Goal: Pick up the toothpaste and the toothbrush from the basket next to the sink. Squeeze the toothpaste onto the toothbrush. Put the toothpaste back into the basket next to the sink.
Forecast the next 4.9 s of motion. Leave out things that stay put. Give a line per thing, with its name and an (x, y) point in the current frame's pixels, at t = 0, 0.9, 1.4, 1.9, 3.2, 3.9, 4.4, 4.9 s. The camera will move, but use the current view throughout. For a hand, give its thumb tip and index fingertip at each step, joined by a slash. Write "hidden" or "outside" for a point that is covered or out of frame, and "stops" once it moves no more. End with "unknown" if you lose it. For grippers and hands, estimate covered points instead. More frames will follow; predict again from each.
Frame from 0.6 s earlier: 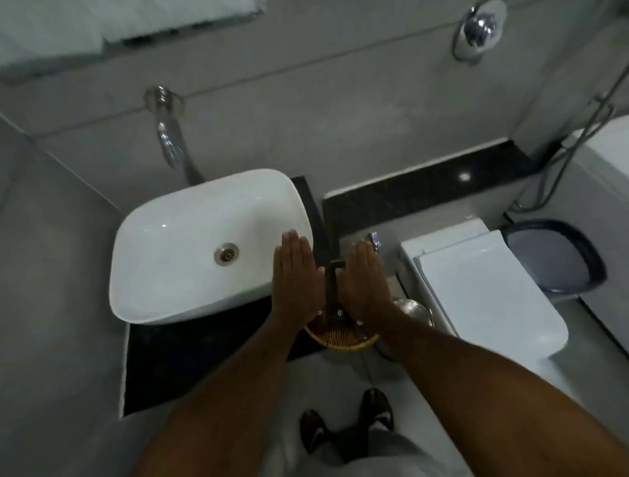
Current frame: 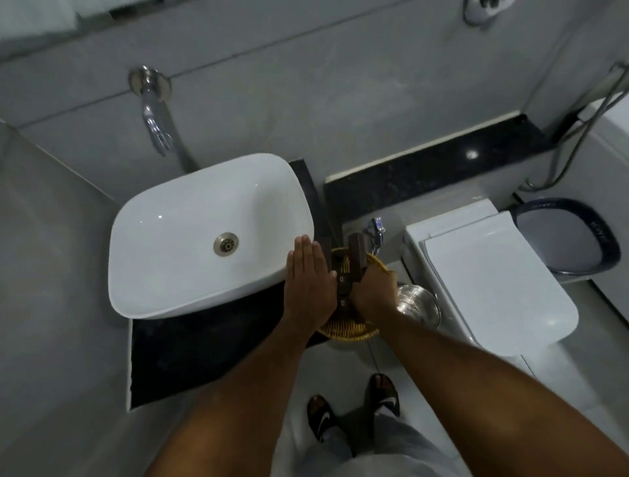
long brown cardboard box: (358, 260) outside outside outside outside outside outside (380, 124)
white toothbrush: hidden hidden hidden hidden outside hidden outside (311, 102)
small toothpaste tube: hidden hidden hidden outside outside outside outside (317, 125)
left hand: (333, 272)/(313, 246) outside unknown
right hand: (351, 281)/(353, 282) outside outside unknown

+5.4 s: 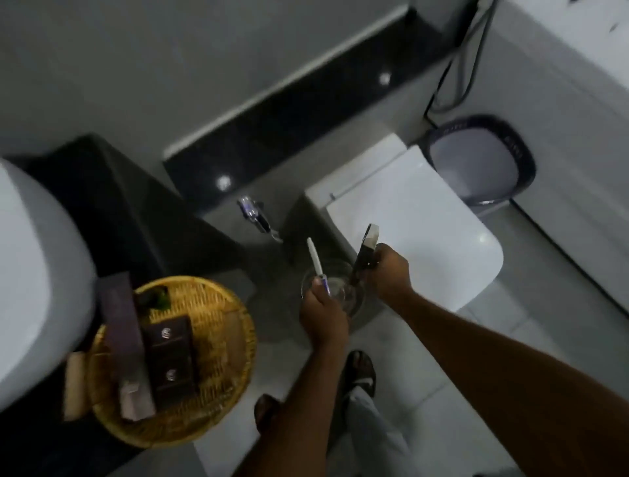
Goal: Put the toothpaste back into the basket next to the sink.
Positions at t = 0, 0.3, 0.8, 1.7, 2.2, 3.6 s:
long brown cardboard box: (365, 256) (352, 290) (332, 293) stops
white toothbrush: (318, 268) (309, 297) (327, 280) outside (165, 347) (163, 354)
small toothpaste tube: (325, 285) (314, 308) (331, 297) outside (63, 415) (189, 360)
left hand: (314, 282)/(327, 288) (307, 304)/(316, 311) (322, 293)/(335, 299) outside (42, 399)/(74, 422) (157, 409)/(171, 425)
right hand: (361, 276)/(366, 264) (347, 291)/(347, 280) (355, 287)/(351, 282) outside (179, 348)/(166, 377) (180, 316)/(186, 326)

